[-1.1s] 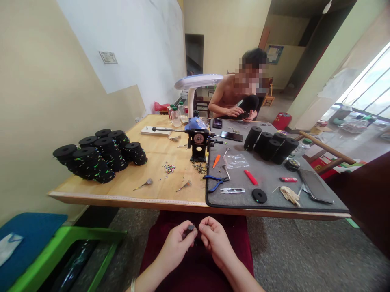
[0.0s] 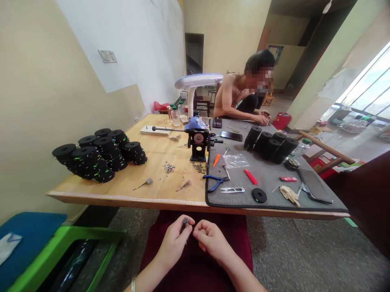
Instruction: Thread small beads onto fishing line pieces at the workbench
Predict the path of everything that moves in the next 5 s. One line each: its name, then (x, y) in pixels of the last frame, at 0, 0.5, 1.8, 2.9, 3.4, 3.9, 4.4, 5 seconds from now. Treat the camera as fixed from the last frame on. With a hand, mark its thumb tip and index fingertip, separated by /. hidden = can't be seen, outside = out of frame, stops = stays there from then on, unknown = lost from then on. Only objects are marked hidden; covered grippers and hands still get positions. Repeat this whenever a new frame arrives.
grey bead threader bundle with white stem: (185, 225) (185, 225) (184, 220) hidden hidden hidden hidden (166, 182)
thin fishing line: (193, 230) (194, 229) (197, 223) (205, 213) (205, 216) (203, 217) (203, 220) (192, 232)
left hand: (193, 225)/(194, 225) (192, 225)/(193, 227) (197, 217)/(195, 224) (174, 180)/(177, 176) (183, 178)/(185, 182) (184, 178)/(184, 181) (186, 183)/(186, 184) (192, 223)/(189, 223)
right hand: (192, 231)/(197, 234) (193, 230)/(198, 233) (201, 222)/(201, 225) (205, 209)/(208, 215) (207, 213)/(208, 218) (204, 215)/(206, 220) (202, 217)/(206, 223) (191, 231)/(194, 235)

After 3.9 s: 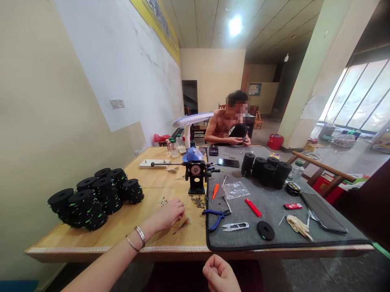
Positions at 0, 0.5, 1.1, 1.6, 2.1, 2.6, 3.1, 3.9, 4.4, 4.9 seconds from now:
thin fishing line: (204, 268) (204, 273) outside outside (191, 289) (192, 289) (192, 284) (192, 286) (199, 267) (210, 264)
left hand: (181, 216)/(182, 220) (183, 223)/(183, 224) (191, 279)/(188, 279) (192, 278)/(189, 278) (192, 277)/(189, 276) (192, 278)/(189, 277) (191, 283)/(192, 279) (192, 270)/(188, 280) (174, 266)/(166, 274) (192, 267)/(189, 283)
right hand: (204, 264)/(208, 272) (202, 268)/(207, 276) (190, 291)/outside (190, 291)/outside outside (191, 291)/outside (191, 280)/(196, 290) (197, 288)/outside (229, 261)/(226, 267) (235, 259)/(228, 254)

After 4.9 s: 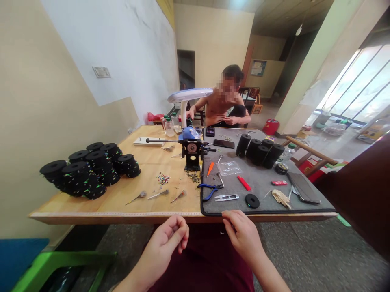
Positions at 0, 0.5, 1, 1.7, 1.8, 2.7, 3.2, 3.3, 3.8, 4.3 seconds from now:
grey bead threader bundle with white stem: (160, 194) (160, 194) (164, 192) (171, 231) (177, 241) (186, 247) stops
thin fishing line: (204, 223) (188, 238) (197, 235) (190, 236) (188, 241) stops
left hand: (189, 225)/(186, 236) (186, 236)/(187, 245) (166, 202)/(169, 201) (175, 228)/(175, 224) (182, 239)/(179, 235) (192, 244)/(188, 249) stops
right hand: (225, 220)/(220, 217) (186, 239)/(188, 242) (194, 231)/(199, 239) (189, 232)/(193, 239) (187, 235)/(191, 241) stops

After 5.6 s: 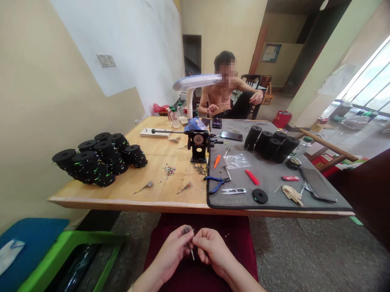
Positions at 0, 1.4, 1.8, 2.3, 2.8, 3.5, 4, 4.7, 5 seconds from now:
grey bead threader bundle with white stem: (188, 236) (188, 237) (185, 236) (183, 236) (180, 240) (179, 229) (182, 230) (164, 193) (163, 191)
thin fishing line: (193, 240) (199, 232) (198, 234) (195, 238) (199, 237) (197, 231) (194, 230) (202, 229) (202, 228)
left hand: (196, 231)/(192, 235) (198, 236)/(196, 237) (199, 235)/(197, 241) (194, 228)/(194, 230) (195, 236)/(195, 234) (194, 226)/(192, 235) (193, 227)/(191, 237) (164, 193)/(167, 189) (168, 184)/(171, 171)
right hand: (192, 237)/(195, 245) (200, 225)/(203, 232) (197, 228)/(201, 235) (198, 242)/(202, 244) (203, 234)/(205, 237) (201, 227)/(200, 231) (195, 234)/(194, 237) (198, 226)/(202, 233) (200, 225)/(204, 231)

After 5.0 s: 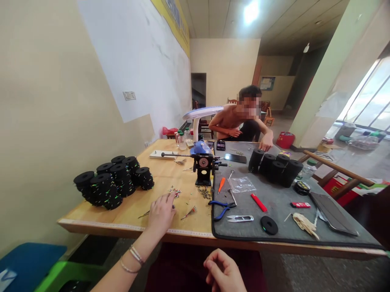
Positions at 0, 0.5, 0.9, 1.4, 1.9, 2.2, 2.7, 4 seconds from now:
orange bead threader bundle: (191, 212) (191, 210) (190, 224) (199, 261) (200, 265) (199, 263) (199, 263) (197, 259)
thin fishing line: (206, 263) (210, 260) (212, 256) (203, 264) (204, 264) (205, 263) (205, 264) (203, 272)
left hand: (172, 209)/(176, 194) (190, 214)/(191, 204) (192, 227)/(193, 225) (205, 262)/(200, 269) (208, 266)/(204, 272) (207, 264)/(204, 270) stops
right hand: (204, 259)/(208, 267) (208, 256)/(212, 264) (211, 252)/(215, 261) (203, 258)/(207, 268) (204, 259)/(205, 267) (205, 257)/(207, 266) (204, 258)/(207, 267) (202, 268)/(206, 276)

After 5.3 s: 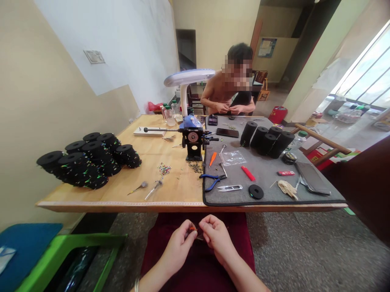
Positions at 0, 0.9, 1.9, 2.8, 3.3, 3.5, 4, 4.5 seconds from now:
orange bead threader bundle: (192, 230) (190, 231) (183, 222) (181, 224) (183, 225) (183, 211) (183, 183) (182, 186)
thin fishing line: (199, 225) (201, 225) (196, 231) (196, 228) (194, 225) (197, 222) (203, 218) (202, 219)
left hand: (200, 231)/(197, 237) (199, 231)/(196, 234) (191, 220)/(190, 222) (195, 221)/(193, 228) (195, 221)/(193, 230) (190, 209)/(190, 215) (174, 183)/(175, 173) (154, 187)/(157, 179)
right hand: (199, 221)/(202, 227) (201, 220)/(203, 226) (201, 239)/(202, 240) (199, 227)/(198, 231) (192, 225)/(195, 225) (195, 222)/(201, 225) (203, 215)/(206, 221) (204, 215)/(204, 221)

